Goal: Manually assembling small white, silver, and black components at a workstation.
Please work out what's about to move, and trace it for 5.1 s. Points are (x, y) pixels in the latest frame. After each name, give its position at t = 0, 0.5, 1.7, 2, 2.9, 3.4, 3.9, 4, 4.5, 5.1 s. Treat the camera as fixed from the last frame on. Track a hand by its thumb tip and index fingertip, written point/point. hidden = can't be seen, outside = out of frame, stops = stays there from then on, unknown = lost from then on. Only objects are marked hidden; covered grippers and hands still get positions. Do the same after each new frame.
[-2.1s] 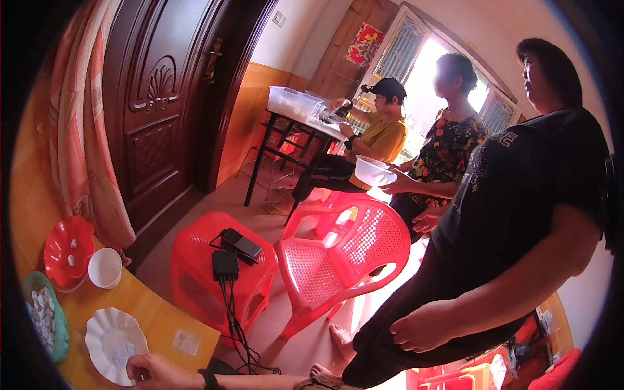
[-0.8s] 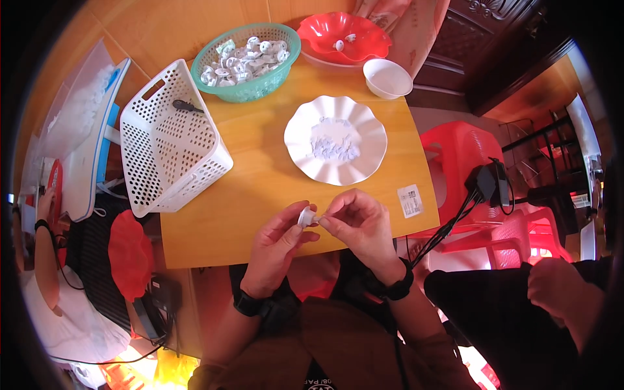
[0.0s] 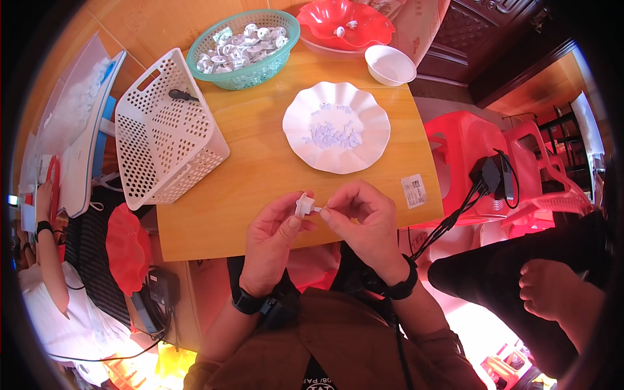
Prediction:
small round white plastic component: (305, 205) (307, 210) (330, 183) (349, 173) (355, 171) (305, 160) (300, 169) (302, 171) (303, 192) (312, 208)
left hand: (297, 218)/(301, 193) (299, 223)/(301, 195) (324, 189)/(329, 165) (343, 180)/(346, 159) (352, 182)/(354, 158) (300, 166)/(303, 148) (285, 167)/(301, 155) (287, 170)/(305, 158) (282, 184)/(314, 185) (293, 195)/(318, 202)
right hand: (325, 212)/(332, 204) (323, 216)/(330, 208) (340, 190)/(343, 174) (359, 178)/(362, 168) (369, 169)/(372, 162) (365, 155)/(368, 153) (375, 148)/(374, 143) (374, 162)/(374, 156) (336, 213)/(341, 191) (316, 226)/(326, 195)

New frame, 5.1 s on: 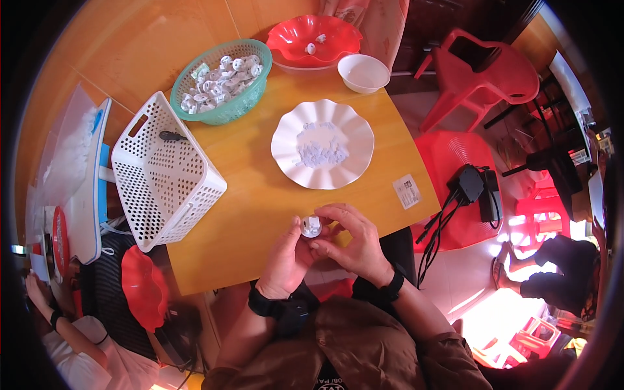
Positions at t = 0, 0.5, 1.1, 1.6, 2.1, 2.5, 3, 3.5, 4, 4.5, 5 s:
small round white plastic component: (311, 226) (313, 228) (314, 226) (307, 211) (312, 206) (312, 207) (312, 206) (328, 195) (336, 197) (335, 201) (344, 201)
left hand: (291, 218)/(316, 220) (294, 219)/(320, 221) (296, 220)/(319, 212) (293, 210)/(312, 202) (295, 205)/(314, 198) (297, 205)/(315, 197) (295, 204)/(315, 197) (313, 194)/(330, 186) (322, 195)/(339, 187) (321, 200)/(337, 191) (330, 200)/(345, 191)
right hand: (317, 243)/(321, 213) (321, 242)/(322, 218) (325, 237)/(325, 213) (359, 212)/(357, 205) (359, 211)/(357, 208) (359, 212)/(357, 208) (356, 212)/(356, 208) (356, 212)/(354, 209) (351, 212)/(350, 209) stops

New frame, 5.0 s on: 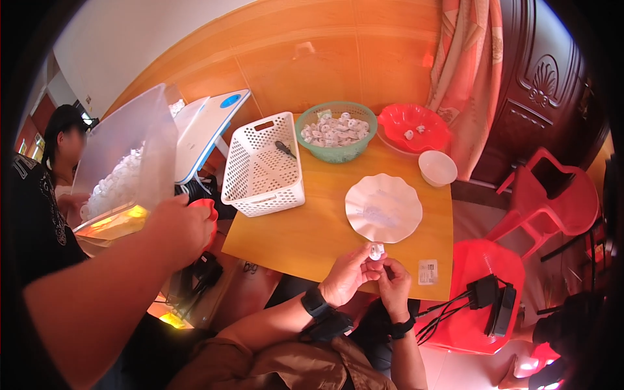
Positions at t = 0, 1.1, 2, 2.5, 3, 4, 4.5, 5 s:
small round white plastic component: (376, 252) (378, 250) (381, 251) (372, 255) (337, 250) (343, 260) stops
white perforated rectangular basket: (263, 166) (263, 166) (263, 166) (263, 166) (263, 166) (248, 224) (276, 201) (274, 200)
left hand: (367, 244)/(382, 246) (369, 243)/(383, 246) (372, 243)/(386, 246) (363, 248)/(379, 250) (331, 244)/(345, 243) (332, 251)/(346, 253) stops
right hand: (377, 266)/(379, 262) (377, 266)/(379, 261) (381, 262)/(380, 257) (382, 260)/(378, 256) (376, 262)/(376, 255) (260, 295)/(262, 285) (286, 270)/(278, 249) (371, 284)/(377, 266)

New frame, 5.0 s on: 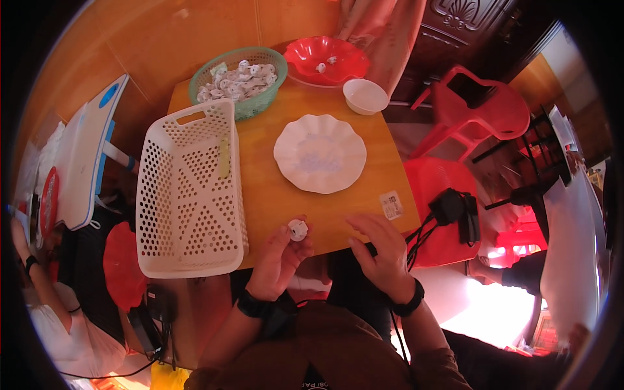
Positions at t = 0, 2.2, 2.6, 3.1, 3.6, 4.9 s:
small round white plastic component: (297, 230) (309, 246) (308, 243) (314, 232) (349, 207) (382, 155)
left hand: (284, 227)/(303, 218) (297, 250)/(304, 237) (296, 246)/(306, 235) (294, 244)/(301, 236) (290, 242)/(296, 234) (285, 242)/(288, 234)
right hand: (348, 245)/(349, 223) (310, 255)/(315, 227) (309, 253)/(312, 226) (314, 242)/(319, 217) (348, 217)/(356, 191) (379, 165)/(387, 148)

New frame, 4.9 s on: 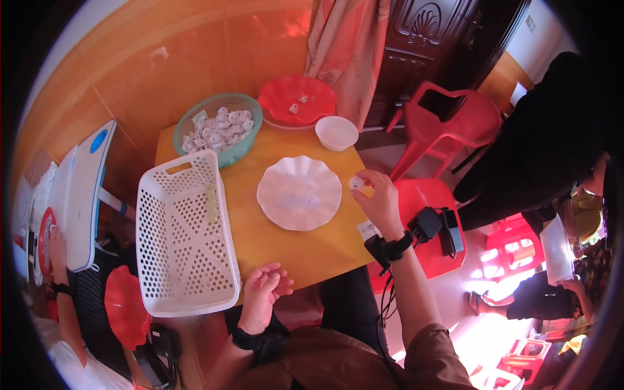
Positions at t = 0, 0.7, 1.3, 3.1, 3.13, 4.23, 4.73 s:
small round white plastic component: (356, 183) (312, 113) (308, 113) (294, 109) stops
left hand: (276, 273)/(278, 265) (280, 279)/(284, 271) (279, 281)/(284, 275) (273, 275)/(276, 269) (274, 275)/(277, 269) (280, 272)/(280, 266) (277, 299)/(281, 292)
right hand: (355, 192)/(361, 175) (310, 115)/(314, 106) (309, 116)/(310, 108) (454, 378)/(410, 362) (452, 380)/(407, 365) (336, 311)/(342, 304) (341, 306)/(348, 299)

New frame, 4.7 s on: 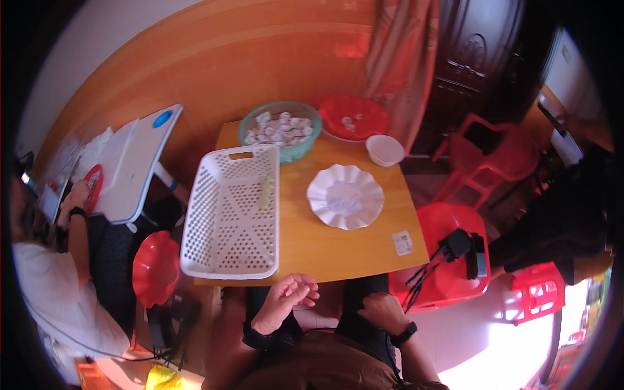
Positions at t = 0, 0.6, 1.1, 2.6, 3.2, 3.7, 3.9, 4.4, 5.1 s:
white perforated rectangular basket: (233, 213) (233, 213) (233, 218) (218, 205) stops
left hand: (307, 288)/(312, 283) (217, 289)/(203, 279) (231, 279)/(226, 272) (214, 280)/(191, 254) (263, 302)/(259, 284) (290, 308)/(293, 293) (293, 303)/(295, 290) (302, 291)/(301, 280) (292, 307)/(291, 297)
right hand: (362, 313)/(369, 308) (361, 308)/(369, 303) (347, 306)/(351, 302) (349, 293)/(352, 292) (356, 296)/(355, 296) (356, 312)/(357, 308) (360, 311)/(362, 306) (391, 257)/(393, 247) (374, 206)/(374, 206)

